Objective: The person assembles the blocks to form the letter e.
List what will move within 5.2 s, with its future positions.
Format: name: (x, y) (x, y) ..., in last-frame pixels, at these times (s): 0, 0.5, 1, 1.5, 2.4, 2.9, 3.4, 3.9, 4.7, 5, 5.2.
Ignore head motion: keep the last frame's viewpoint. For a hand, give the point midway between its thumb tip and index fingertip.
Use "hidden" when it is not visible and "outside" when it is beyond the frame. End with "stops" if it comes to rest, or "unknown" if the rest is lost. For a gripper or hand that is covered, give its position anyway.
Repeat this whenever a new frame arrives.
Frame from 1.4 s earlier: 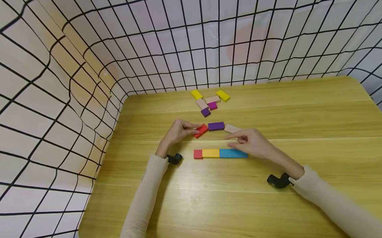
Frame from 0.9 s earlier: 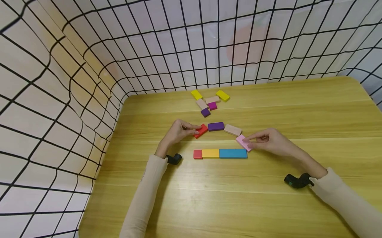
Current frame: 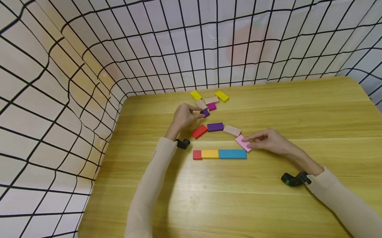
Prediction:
plain wooden block: (201, 104) (201, 104) (202, 105) (202, 106) (203, 106) (199, 108) (183, 117) (178, 133) (179, 145) stops
left hand: (206, 113) (208, 113) (204, 106) (203, 106) (203, 106) (200, 108) (184, 118) (179, 134) (181, 144) stops

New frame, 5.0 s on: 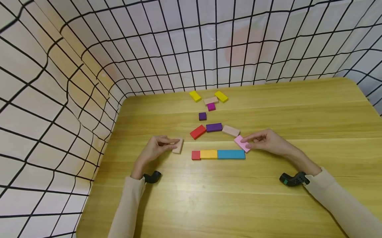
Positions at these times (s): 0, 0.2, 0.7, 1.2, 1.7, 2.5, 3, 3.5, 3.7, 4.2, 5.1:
plain wooden block: (178, 145) (179, 146) (182, 147) (184, 148) (187, 147) stops
left hand: (180, 144) (182, 145) (185, 148) (187, 148) (190, 148) (190, 149) (189, 139) (193, 104) (196, 97) (196, 98) (195, 104)

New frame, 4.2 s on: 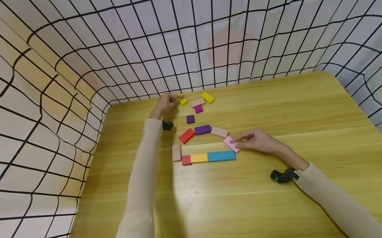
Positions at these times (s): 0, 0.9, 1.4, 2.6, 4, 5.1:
yellow block: (183, 100) (179, 106) (170, 115) (165, 163) (173, 171) (179, 172)
left hand: (183, 100) (182, 107) (173, 115) (169, 162) (175, 170) (182, 171)

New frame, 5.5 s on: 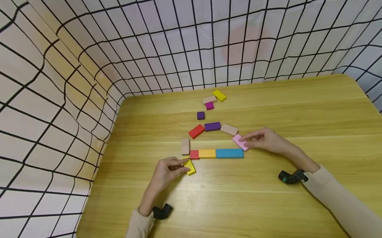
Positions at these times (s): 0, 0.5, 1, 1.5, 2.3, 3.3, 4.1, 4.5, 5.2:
plain wooden block: (209, 100) (209, 100) (209, 100) (209, 100) (209, 100) (197, 103) (175, 118) (175, 119) (183, 128)
left hand: (192, 165) (191, 166) (191, 166) (187, 161) (203, 103) (196, 103) (177, 119) (178, 120) (185, 128)

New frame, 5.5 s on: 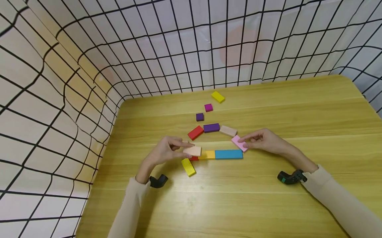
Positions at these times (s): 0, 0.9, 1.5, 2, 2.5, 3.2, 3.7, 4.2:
plain wooden block: (193, 151) (205, 181) (205, 181) (204, 181) (202, 182) stops
left hand: (194, 152) (207, 181) (204, 180) (205, 180) (203, 180) (201, 180) (195, 139) (214, 99)

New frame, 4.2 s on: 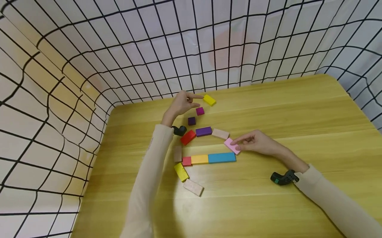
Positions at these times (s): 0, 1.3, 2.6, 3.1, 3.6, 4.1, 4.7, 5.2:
yellow block: (209, 100) (201, 101) (194, 120) (210, 170) (219, 188) (218, 190) (216, 194) (212, 195)
left hand: (204, 102) (203, 101) (198, 122) (215, 171) (223, 188) (221, 189) (219, 194) (215, 195)

